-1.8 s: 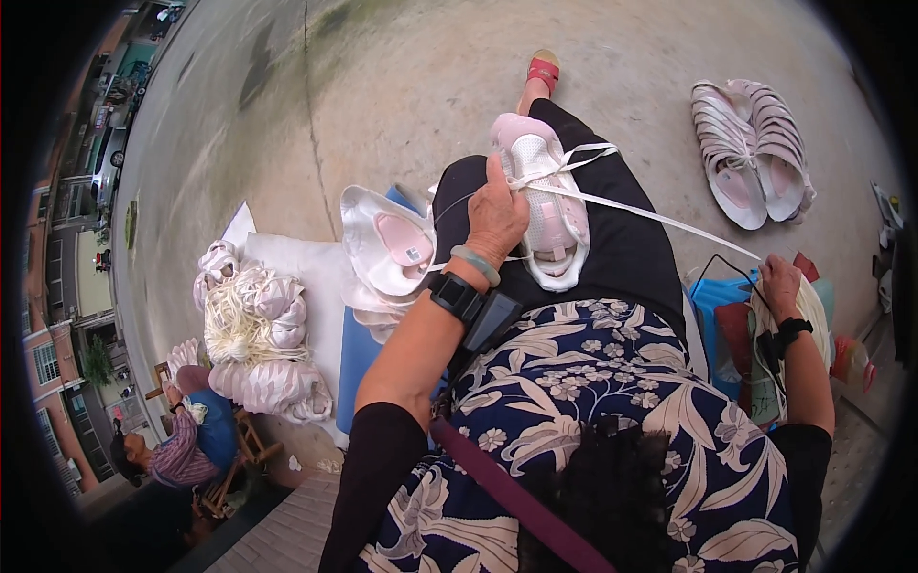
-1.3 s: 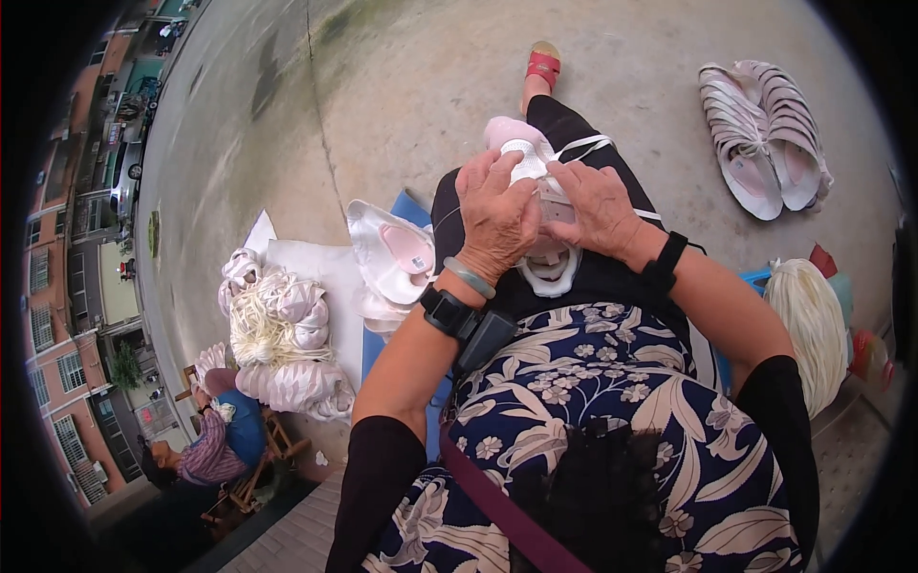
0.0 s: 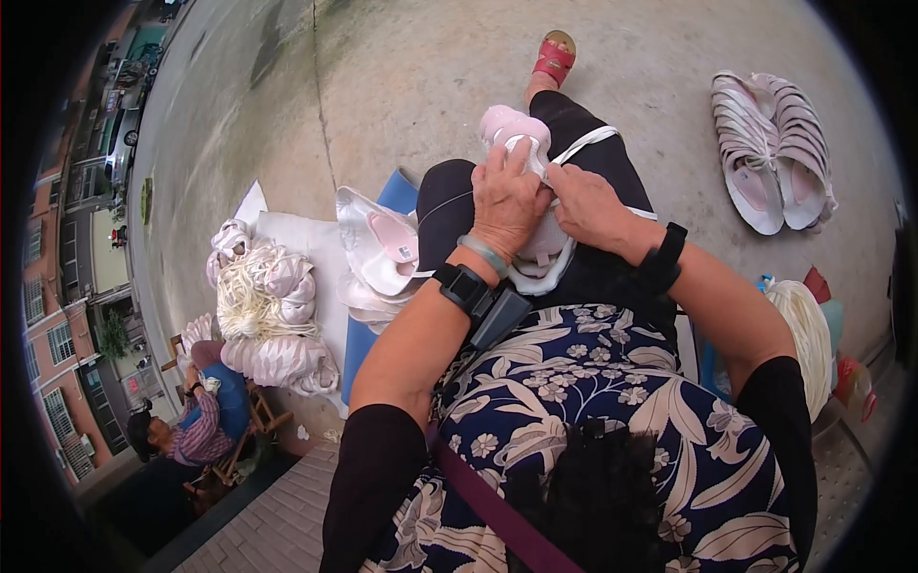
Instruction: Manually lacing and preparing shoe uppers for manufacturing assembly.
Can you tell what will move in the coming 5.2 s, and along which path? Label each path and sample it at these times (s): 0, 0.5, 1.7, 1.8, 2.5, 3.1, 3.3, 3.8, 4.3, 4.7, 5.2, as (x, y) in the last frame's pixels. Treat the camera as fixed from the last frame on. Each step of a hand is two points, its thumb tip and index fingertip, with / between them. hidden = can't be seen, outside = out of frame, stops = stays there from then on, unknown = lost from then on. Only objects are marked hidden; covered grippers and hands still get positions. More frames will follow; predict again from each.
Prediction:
flat white shoelace: (554, 169) (559, 181) (487, 198) (485, 201) (493, 208) (476, 241) (477, 215) (501, 200) (501, 200) (536, 207) (590, 234)
left hand: (546, 194)/(535, 187) (537, 196)/(530, 191) (196, 362)/(214, 370) (196, 364)/(213, 374) (224, 341)/(236, 339) (297, 204)/(297, 185) (406, 186)/(406, 154) (518, 201)/(522, 168) (515, 201)/(516, 165) (579, 211)/(572, 145) (571, 250)/(570, 258)
right hand: (558, 199)/(557, 187) (560, 208)/(567, 184) (578, 149)/(574, 144) (578, 150)/(572, 144) (579, 197)/(572, 191) unknown

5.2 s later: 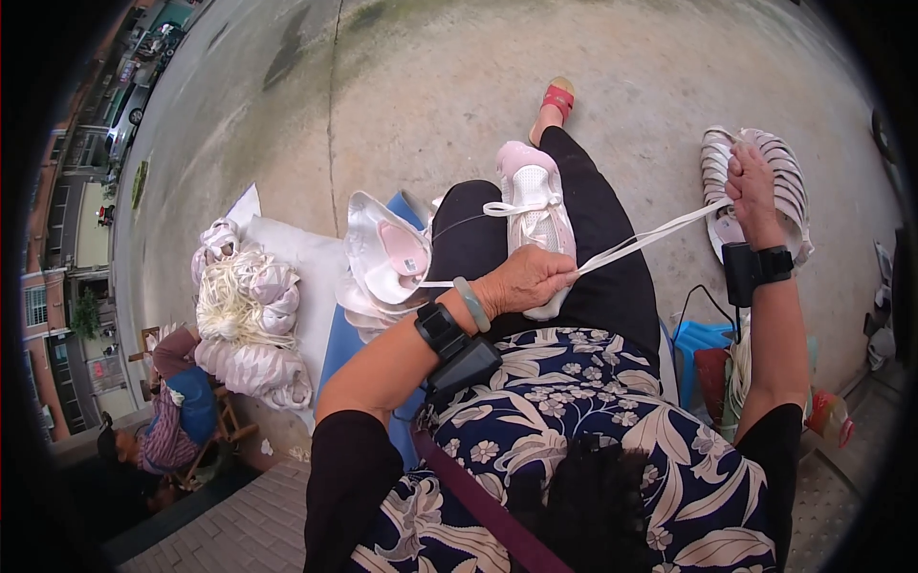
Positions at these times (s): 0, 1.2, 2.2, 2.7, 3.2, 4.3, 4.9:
flat white shoelace: (588, 264) (559, 262) (567, 269) (572, 271) (567, 268) (589, 294) (605, 289)
left hand: (573, 275)/(570, 284) (624, 333)/(605, 336) (654, 353)/(626, 354) (666, 371)/(643, 368) (663, 374)/(637, 369) (566, 255)/(553, 261) (558, 234)/(546, 218)
right hand: (737, 144)/(733, 150) (526, 190)/(548, 185) (576, 240)/(576, 240) (549, 254)/(536, 223) (550, 261)/(532, 232) (627, 315)/(627, 315) (670, 292)/(672, 293)

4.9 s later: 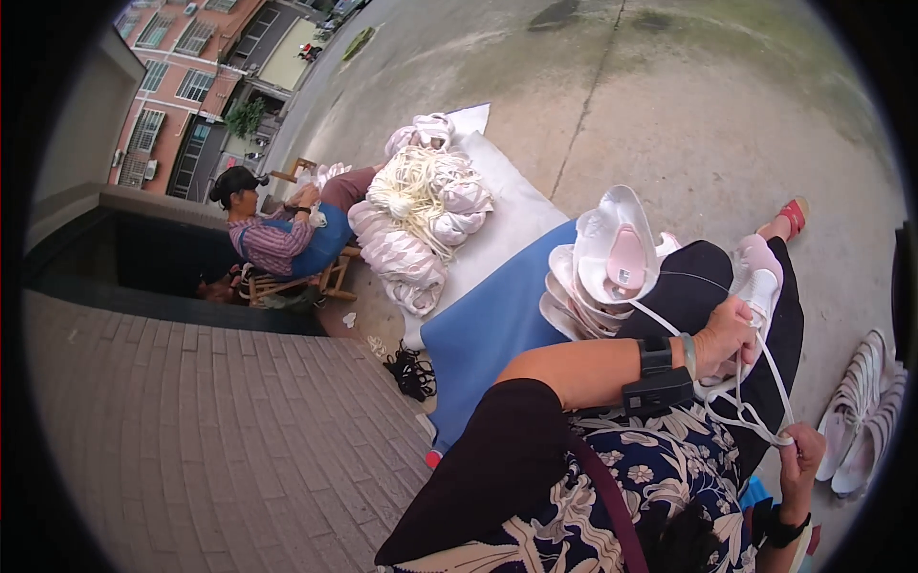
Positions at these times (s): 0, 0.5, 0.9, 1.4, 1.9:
flat white shoelace: (753, 404) (731, 295) (739, 300) (759, 315) (727, 298)
left hand: (752, 337)/(749, 317) (614, 225)/(613, 225) (678, 266)/(677, 252) (743, 334)/(744, 312) (661, 286)/(659, 259)
right hand: (789, 439)/(789, 440) (844, 409)/(848, 405) (801, 358)/(808, 338) (766, 339)/(772, 321) (757, 336)/(769, 315)

